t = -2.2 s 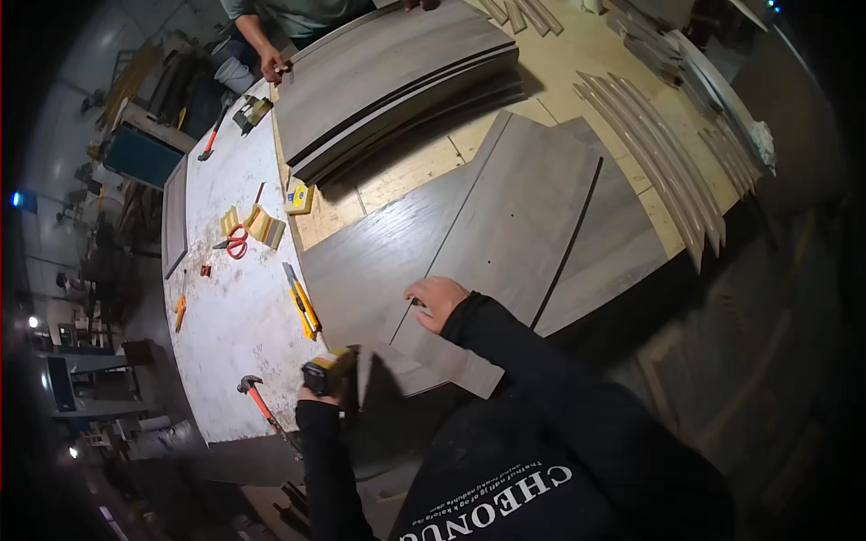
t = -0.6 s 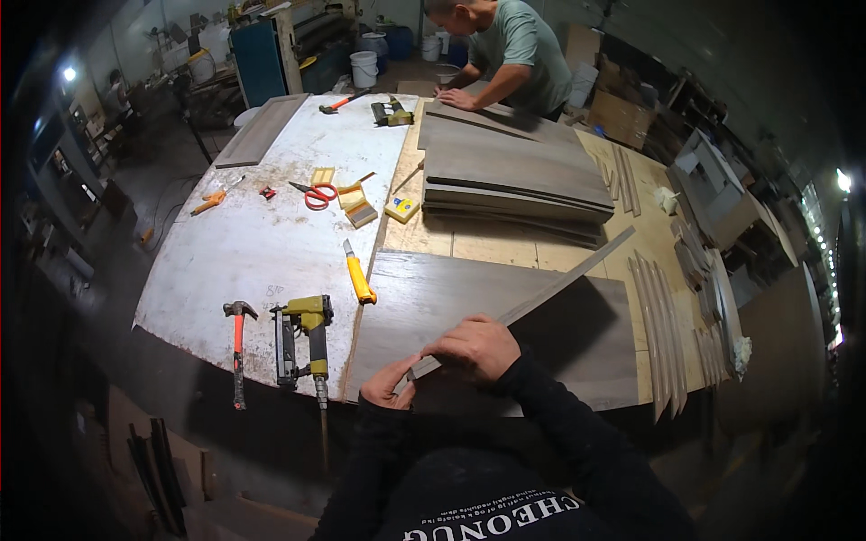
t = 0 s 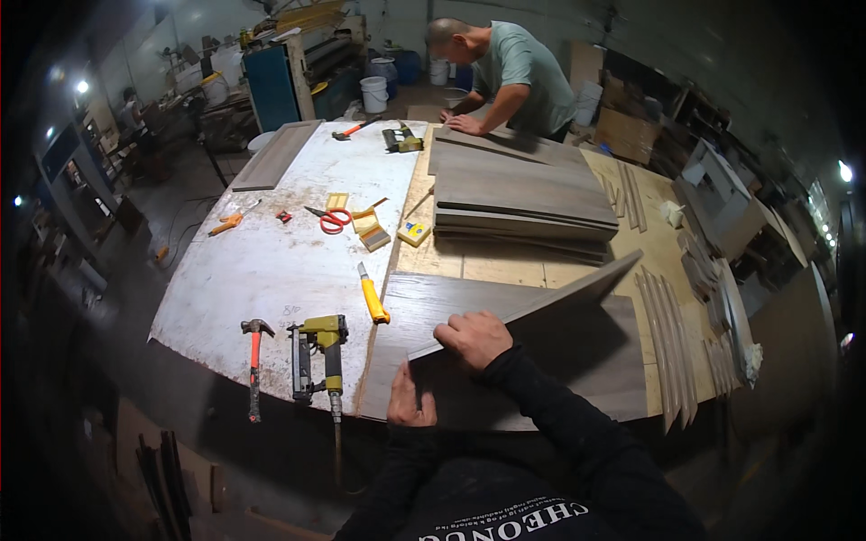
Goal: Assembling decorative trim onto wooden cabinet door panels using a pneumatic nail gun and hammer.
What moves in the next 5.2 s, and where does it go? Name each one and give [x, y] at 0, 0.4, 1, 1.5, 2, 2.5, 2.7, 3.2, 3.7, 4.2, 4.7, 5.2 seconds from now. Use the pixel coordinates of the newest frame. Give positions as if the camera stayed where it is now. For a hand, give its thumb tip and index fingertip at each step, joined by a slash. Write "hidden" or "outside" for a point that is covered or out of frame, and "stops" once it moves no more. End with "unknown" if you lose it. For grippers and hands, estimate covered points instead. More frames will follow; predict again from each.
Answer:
orange-handled claw hammer: [254, 361] [266, 358] [309, 416] [366, 401] [388, 399] [366, 398] [384, 398] [395, 398] [379, 393] [386, 386] [410, 351] [382, 386]
gray wooden door panel with full trim frame: [528, 325] [543, 330] [525, 337] [512, 344] [521, 344] [516, 342] [520, 344] [526, 347] [542, 334] [554, 335] [555, 335] [547, 336]
left hand: [420, 395]/[404, 364] [270, 377]/[259, 375] [332, 408]/[341, 415] [374, 401]/[408, 412] [400, 399]/[422, 414] [359, 398]/[391, 406] [390, 395]/[412, 413] [410, 391]/[418, 413] [384, 382]/[396, 399] [401, 384]/[400, 391] [433, 357]/[418, 352] [383, 380]/[401, 386]
right hand: [450, 342]/[448, 338] [459, 342]/[459, 333] [467, 337]/[458, 329] [475, 340]/[470, 338] [477, 338]/[475, 335] [472, 339]/[471, 336] [478, 337]/[477, 336] [482, 337]/[481, 336] [464, 343]/[469, 329] [467, 339]/[463, 329] [471, 348]/[470, 342] [461, 364]/[469, 344]

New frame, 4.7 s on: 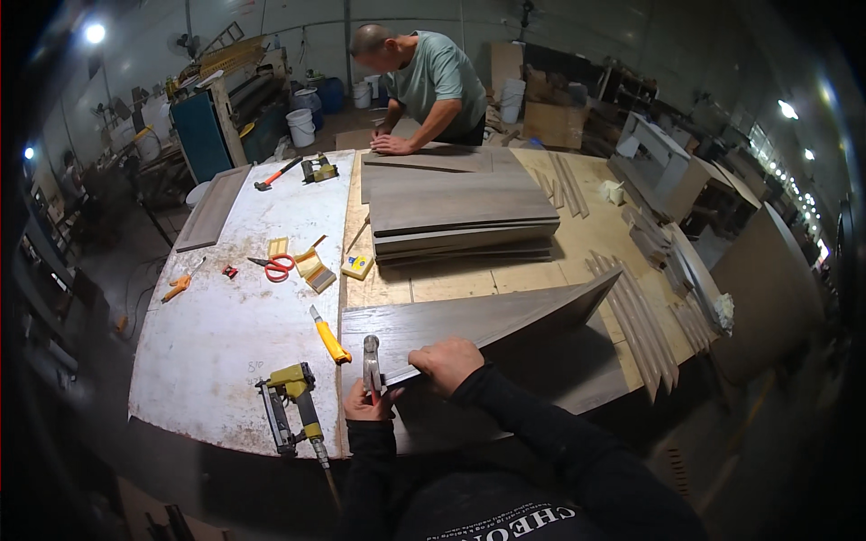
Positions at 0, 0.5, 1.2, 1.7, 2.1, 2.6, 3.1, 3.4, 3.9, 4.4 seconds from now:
orange-handled claw hammer: [374, 387] [356, 426] [364, 425] [225, 399] [237, 405] stops
gray wooden door panel with full trim frame: [511, 341] [509, 343] [511, 344] [511, 387] [523, 368] [509, 326] [518, 339] [530, 377] [514, 403] [508, 403]
left hand: [398, 387]/[382, 385] [355, 419]/[375, 421] [368, 415]/[382, 423] [226, 400]/[211, 383] [418, 440]/[406, 409] [408, 379]/[391, 361] [404, 393]/[402, 381] [426, 441]/[432, 430] [429, 472]/[427, 463] [417, 471]/[413, 468]
right hand: [432, 371]/[429, 366] [426, 388]/[429, 368] [436, 385]/[434, 365] [460, 444]/[425, 429] [464, 416]/[441, 398] [420, 372]/[427, 344] [445, 386]/[433, 366] [475, 435]/[459, 417] [466, 472]/[455, 458] [443, 474]/[445, 456]

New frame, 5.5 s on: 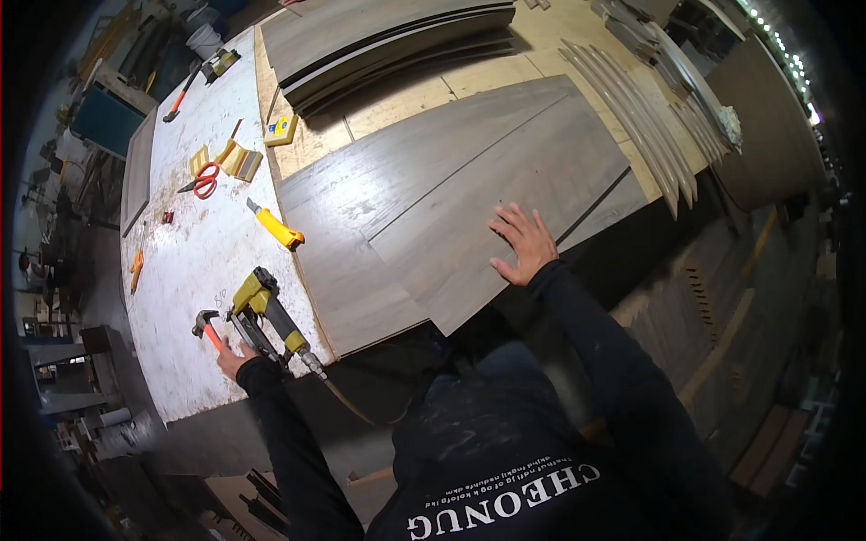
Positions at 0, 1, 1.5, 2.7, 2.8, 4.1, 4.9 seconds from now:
yellow-green pneumatic nail gun: [258, 304] [339, 347] [397, 345] [388, 372] [389, 373] [405, 370] [268, 283]
left hand: [240, 343]/[223, 340] [335, 380]/[330, 354] [393, 372]/[384, 351] [394, 393]/[386, 375] [396, 395]/[387, 377] [409, 393]/[396, 375] [286, 301]/[262, 287]

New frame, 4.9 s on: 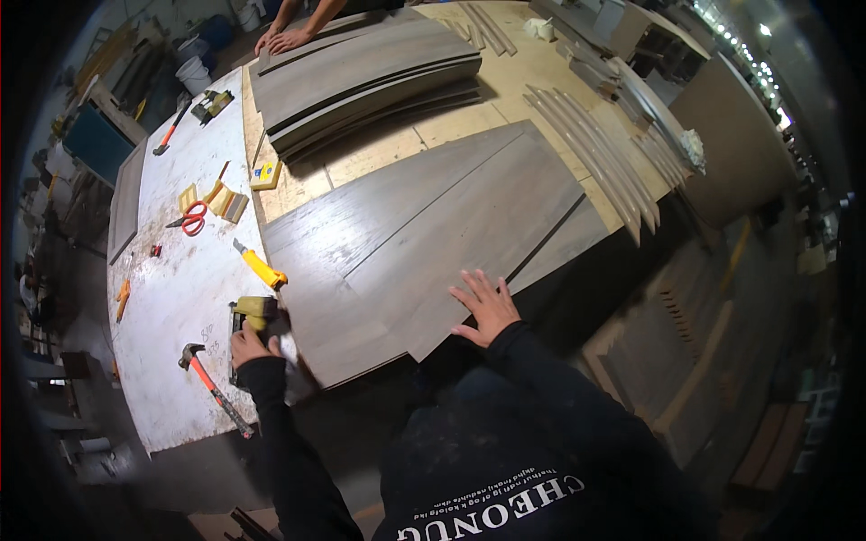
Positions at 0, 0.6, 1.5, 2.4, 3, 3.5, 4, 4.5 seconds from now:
gray wooden door panel with full trim frame: [471, 243] [460, 236] [438, 243] [404, 283] [192, 349] [135, 364] [126, 353] hidden
left hand: [270, 337]/[248, 322] [370, 351]/[367, 345] [312, 365]/[319, 371] [281, 322]/[270, 343] [223, 400]/[215, 415] [184, 382]/[181, 398] [187, 354]/[164, 353] [214, 240]/[183, 222]
right hand: [454, 332]/[453, 289] [460, 322]/[448, 283] [574, 193]/[577, 184] [527, 250]/[527, 233] [265, 314]/[263, 318] [220, 303]/[227, 303] [383, 251]/[385, 247] [444, 251]/[444, 244]

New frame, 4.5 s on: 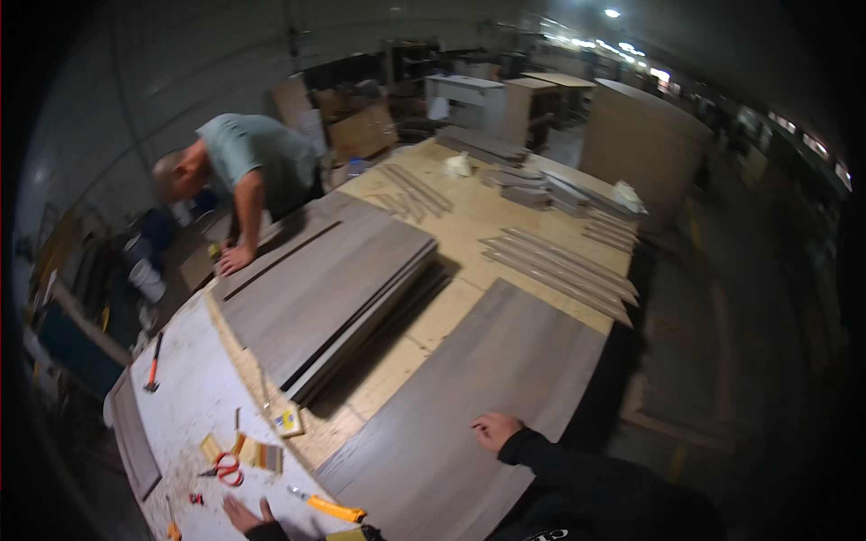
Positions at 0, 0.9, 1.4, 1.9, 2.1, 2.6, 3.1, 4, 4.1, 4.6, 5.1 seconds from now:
plain gray wooden door panel: [338, 304] [342, 293] [371, 331] [495, 378] [502, 384] [552, 339] stops
short mitered trim strip: [606, 241] [606, 241] [606, 241] [606, 241] [606, 241] [606, 241] [606, 241] [580, 250] [592, 266] [548, 333] [549, 346]
left hand: [257, 487]/[217, 477] [308, 397]/[296, 391] [367, 457]/[350, 443] [451, 532]/[446, 503] [449, 531]/[445, 493] [478, 408]/[470, 378] [544, 410]/[504, 374] [550, 421]/[519, 388] [550, 426]/[526, 391] [549, 350]/[525, 352] [543, 370]/[507, 371]
right hand: [480, 429]/[476, 423] [458, 440]/[458, 436] [401, 381]/[389, 389] [482, 422]/[473, 418] [486, 438]/[487, 454] [531, 375]/[525, 380] [625, 267]/[627, 262] [596, 274]/[594, 273] [586, 292]/[579, 294] [566, 354]/[551, 363] [545, 345]/[538, 349]

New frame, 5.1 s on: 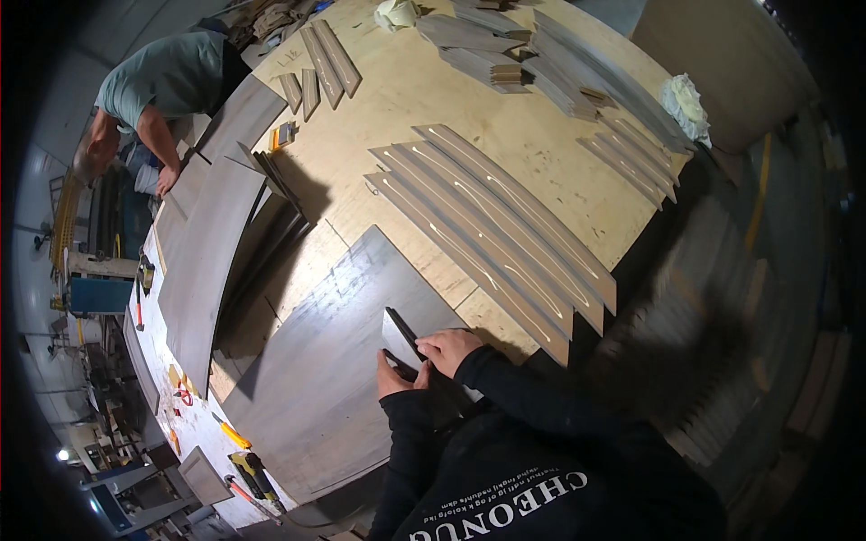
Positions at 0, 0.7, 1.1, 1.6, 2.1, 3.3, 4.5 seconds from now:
short mitered trim strip: [422, 356] [422, 357] [422, 355] [415, 323] [425, 333] stops
long mitered trim strip: [476, 262] [476, 262] [476, 262] [476, 262] [476, 262] [406, 304] [331, 344]
left hand: [425, 364]/[378, 353] [419, 364]/[375, 344] [413, 357]/[371, 338] [388, 398]/[351, 383] [392, 405]/[355, 389] [422, 298]/[374, 299] [322, 374]/[312, 343]
right hand: [422, 348]/[421, 341] [412, 348]/[415, 339] [413, 343]/[416, 334] [440, 358]/[436, 336] [492, 360]/[498, 334] [537, 423]/[508, 403] [427, 336]/[436, 305]

